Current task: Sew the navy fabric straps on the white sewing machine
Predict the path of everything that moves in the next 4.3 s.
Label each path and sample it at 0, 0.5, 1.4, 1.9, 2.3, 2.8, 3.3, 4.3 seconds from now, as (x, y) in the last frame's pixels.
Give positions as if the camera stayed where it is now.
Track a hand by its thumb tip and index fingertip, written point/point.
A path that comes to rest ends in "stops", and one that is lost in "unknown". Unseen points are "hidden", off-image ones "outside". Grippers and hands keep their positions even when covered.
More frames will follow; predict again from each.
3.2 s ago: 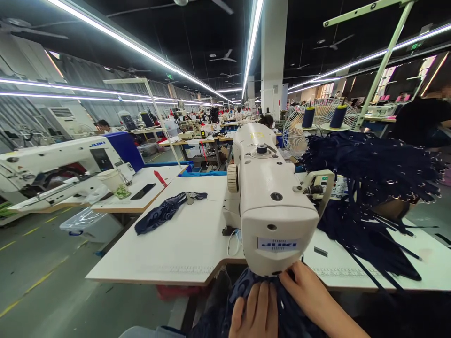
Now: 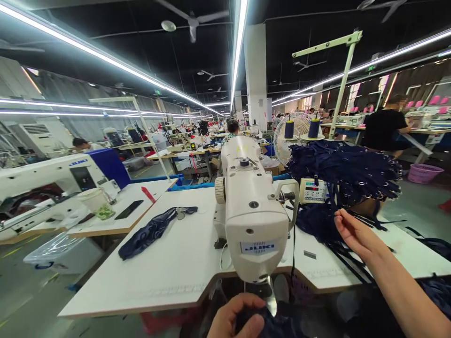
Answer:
navy lace garment: hidden hidden (254, 321) (254, 322) (259, 318) (258, 317) (253, 313) (243, 311)
navy fabric strap: hidden (298, 257) (277, 272) (277, 279) (278, 280) (278, 281) (278, 279) hidden

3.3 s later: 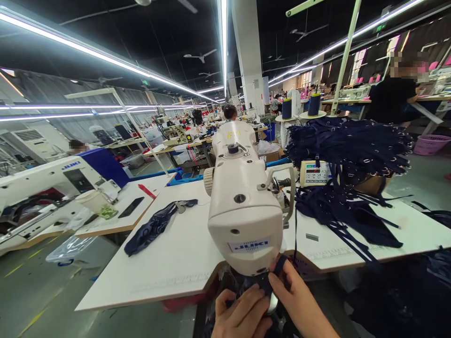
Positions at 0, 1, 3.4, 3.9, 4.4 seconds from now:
navy lace garment: (252, 305) (243, 303) (242, 299) (240, 303) (238, 308)
left hand: (268, 315)/(269, 301) (266, 304)/(266, 287) (271, 305)/(267, 281) unknown
right hand: (268, 273)/(268, 272) (261, 256)/(255, 253) (261, 251)/(254, 248) (257, 247)/(256, 241) (258, 239)/(257, 233)

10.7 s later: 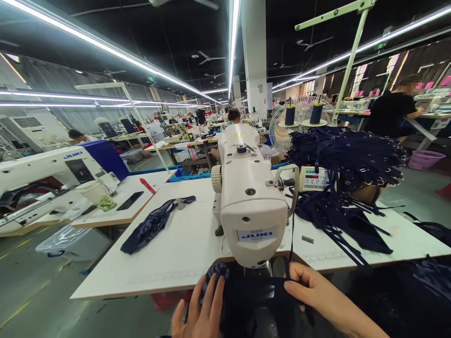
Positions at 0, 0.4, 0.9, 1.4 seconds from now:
left hand: (201, 309)/(220, 276) (233, 301)/(241, 282) (272, 336)/(262, 287) (260, 303)/(265, 286)
right hand: (283, 282)/(298, 288) (266, 270)/(267, 267) (273, 274)/(269, 267) (272, 277)/(265, 265)

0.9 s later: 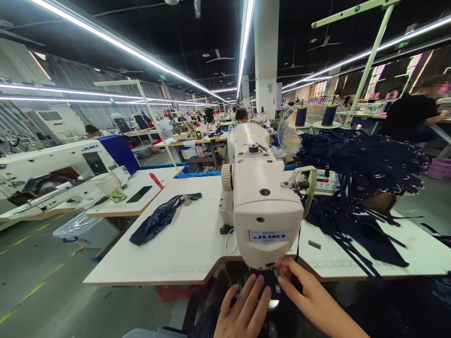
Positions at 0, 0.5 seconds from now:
left hand: outside/(267, 290) (265, 305)/(271, 289)

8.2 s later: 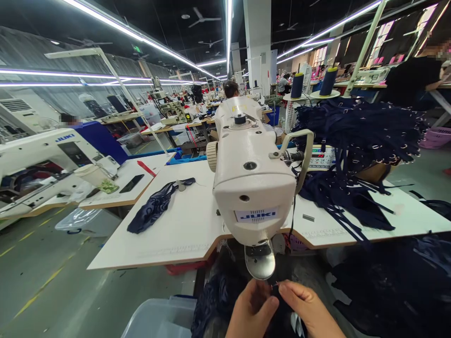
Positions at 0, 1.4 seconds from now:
navy fabric strap: (276, 291) (305, 288)
left hand: (274, 298)/(269, 296) (276, 308)/(277, 294)
right hand: (280, 285)/(271, 294) (287, 305)/(291, 311)

